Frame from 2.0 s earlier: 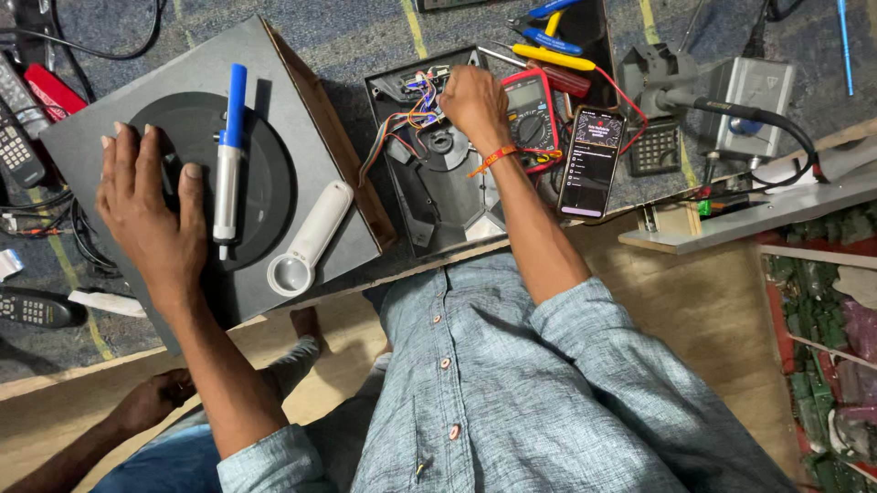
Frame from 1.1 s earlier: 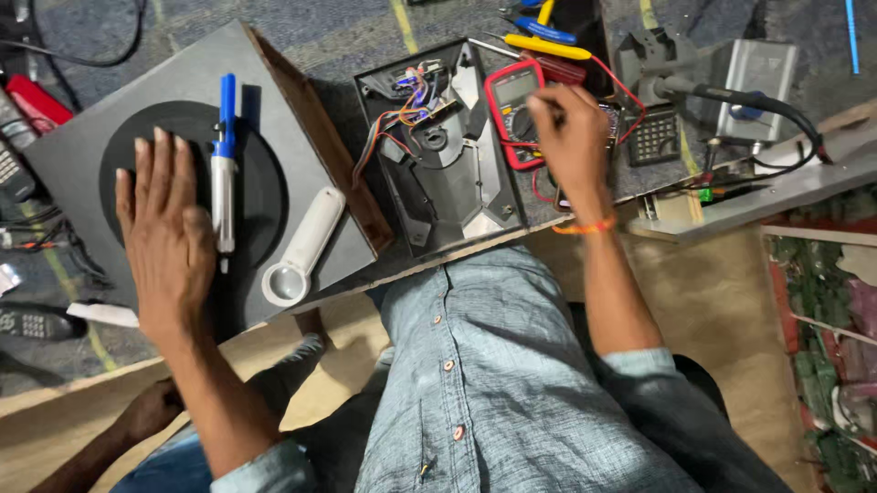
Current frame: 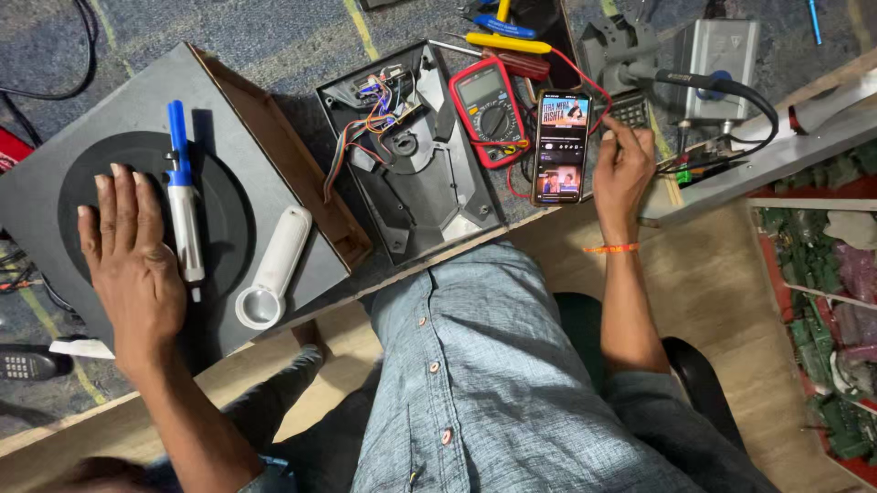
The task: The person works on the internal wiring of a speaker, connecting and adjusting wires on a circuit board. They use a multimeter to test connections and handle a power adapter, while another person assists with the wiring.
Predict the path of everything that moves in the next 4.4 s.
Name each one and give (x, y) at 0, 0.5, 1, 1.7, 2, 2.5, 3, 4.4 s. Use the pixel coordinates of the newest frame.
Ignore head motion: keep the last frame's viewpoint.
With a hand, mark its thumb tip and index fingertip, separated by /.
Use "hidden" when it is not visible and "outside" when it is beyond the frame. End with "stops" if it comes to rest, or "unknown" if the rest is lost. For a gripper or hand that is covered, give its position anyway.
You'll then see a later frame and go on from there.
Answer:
left hand: (155, 240)/(146, 176) (197, 219)/(229, 191) (187, 222)/(173, 161) (141, 239)/(110, 199) (148, 234)/(122, 200) (113, 248)/(74, 219) (90, 297)/(120, 294) (70, 304)/(108, 322)
right hand: (610, 139)/(607, 119) (609, 135)/(605, 117) (597, 134)/(589, 120) (489, 161)/(478, 149) (447, 180)/(434, 169) (345, 221)/(328, 210) (329, 245)/(311, 218) (414, 120)/(407, 107)

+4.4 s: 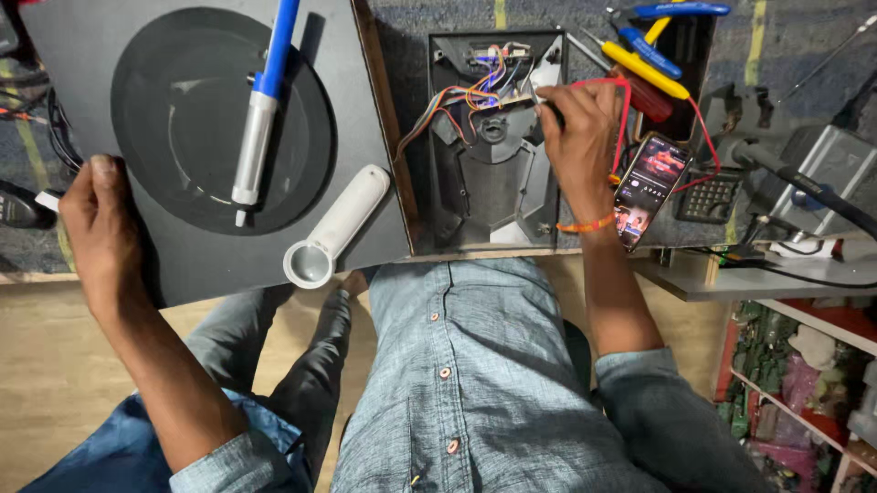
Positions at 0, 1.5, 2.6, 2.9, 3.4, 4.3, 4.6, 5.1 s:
left hand: (100, 160)/(131, 193) (162, 184)/(174, 184) (166, 313)/(161, 293) (158, 352)/(163, 327) (242, 364)/(249, 346) (336, 341)/(341, 340) (330, 354)/(344, 360) (210, 426)/(228, 430)
right hand: (540, 111)/(541, 96) (572, 132)/(573, 125) (488, 217)/(486, 206) (479, 237)/(474, 226) (455, 227)/(456, 223) (291, 323)/(277, 321) (279, 279)/(270, 276) (182, 282)/(181, 281)

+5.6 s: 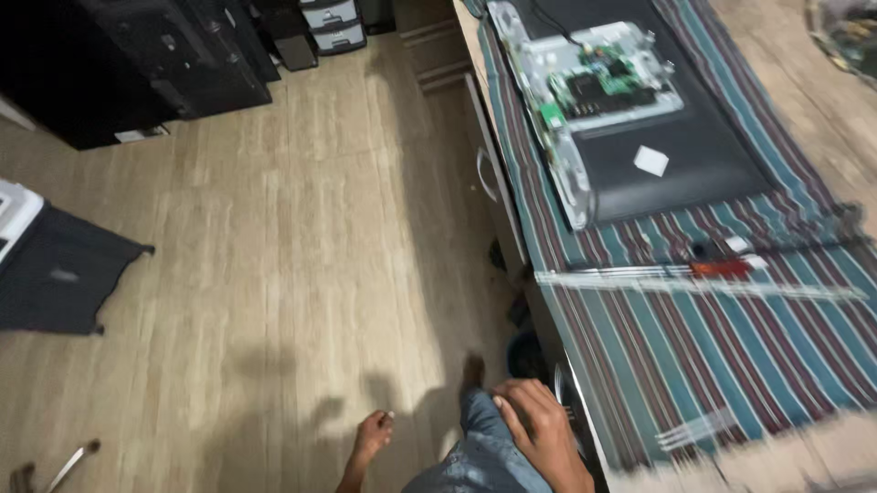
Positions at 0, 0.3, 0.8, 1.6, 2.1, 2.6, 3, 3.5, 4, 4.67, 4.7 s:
small black speaker with white label: hidden hidden hidden (605, 390) (728, 480) (563, 406) (552, 366) (527, 388) (539, 451) outside outside
thin black speaker cable with plug: hidden hidden hidden hidden hidden hidden (596, 439) (559, 475) outside outside outside
left hand: (399, 406)/(397, 413) (379, 379)/(377, 392) (369, 375)/(365, 401) (547, 474)/(565, 452) (565, 426)/(571, 412) (600, 444)/(612, 414) (602, 369)/(603, 405) (592, 413)/(574, 444) outside outside outside
right hand: (500, 402)/(502, 393) (454, 299)/(456, 292) (492, 207)/(499, 196) (584, 404)/(626, 381) outside (566, 480)/outside (571, 467)/(602, 471) outside outside outside outside

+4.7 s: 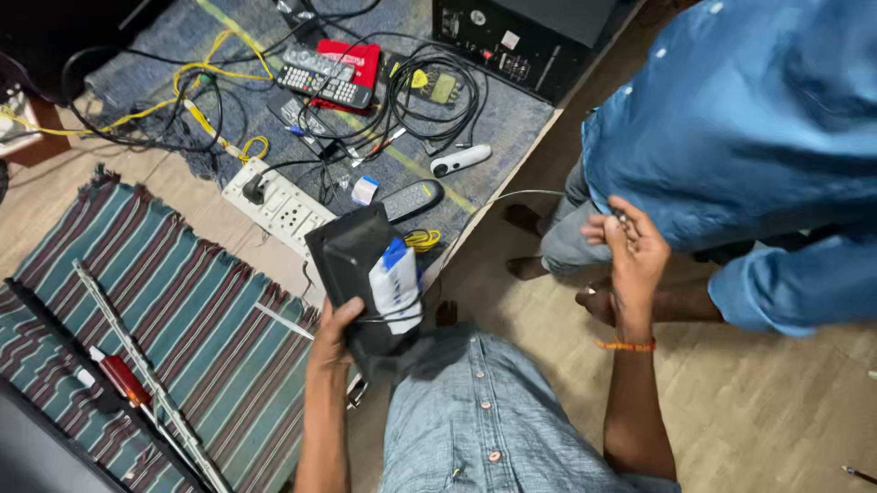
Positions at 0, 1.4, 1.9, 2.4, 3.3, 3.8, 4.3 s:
small black speaker with white label: (367, 288) (415, 85) (427, 80) (436, 126) (471, 136) (473, 125) (473, 125)
thin black speaker cable with plug: (528, 193) (497, 125) (481, 117) (471, 57) (488, 95) (517, 98) (530, 91)
left hand: (361, 307)/(359, 277) (451, 106)/(371, 71) (454, 101)/(379, 57) (418, 94)/(404, 116) (463, 82)/(433, 57) (511, 63)/(530, 21) (512, 63)/(534, 31)
right hand: (612, 223)/(612, 206) (526, 144)/(522, 135) (527, 144)/(524, 134) (545, 120)/(546, 104) (512, 116)/(512, 117) (524, 122)/(523, 120) (534, 111)/(530, 114)

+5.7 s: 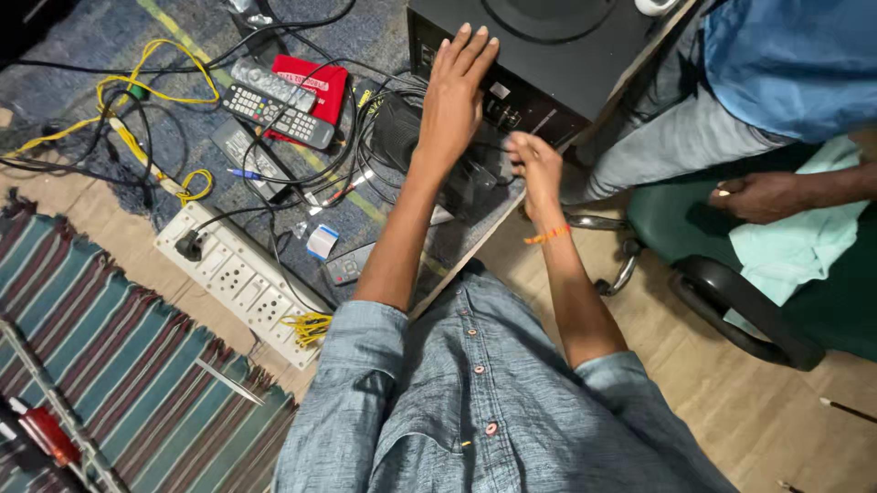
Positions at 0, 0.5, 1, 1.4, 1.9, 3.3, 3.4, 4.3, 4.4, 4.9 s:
left hand: (475, 86)/(496, 38) (483, 93)/(505, 41) (505, 97)/(517, 56) (473, 102)/(487, 69) outside outside stops
right hand: (521, 142)/(514, 138) (597, 176)/(589, 171) (683, 112)/(676, 106) (717, 76)/(710, 71) outside outside outside outside outside outside

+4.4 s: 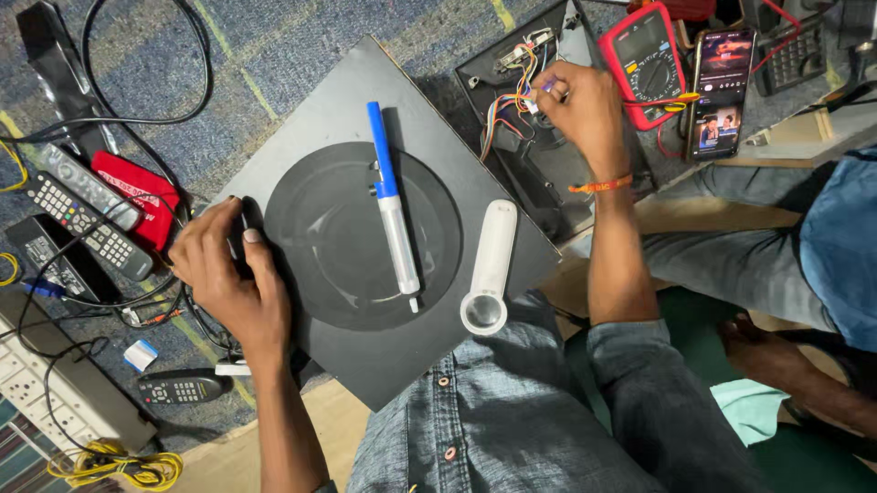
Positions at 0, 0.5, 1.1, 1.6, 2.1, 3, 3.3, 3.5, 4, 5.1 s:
left hand: (251, 232)/(239, 209) (252, 232)/(238, 204) (252, 229)/(239, 207) (250, 226)/(242, 203) (254, 229)/(243, 203) (252, 227)/(244, 205) (253, 228)/(245, 204) (254, 225)/(248, 202) (254, 226)/(249, 202) (257, 222)/(255, 199)
right hand: (539, 94)/(541, 84) (531, 94)/(546, 89) (531, 90)/(546, 83) (538, 87)/(541, 81) (538, 87)/(542, 78) (604, 70)/(607, 83) (702, 98)/(782, 49) (676, 121)/(751, 70) (676, 113)/(752, 54) (683, 116)/(750, 66)

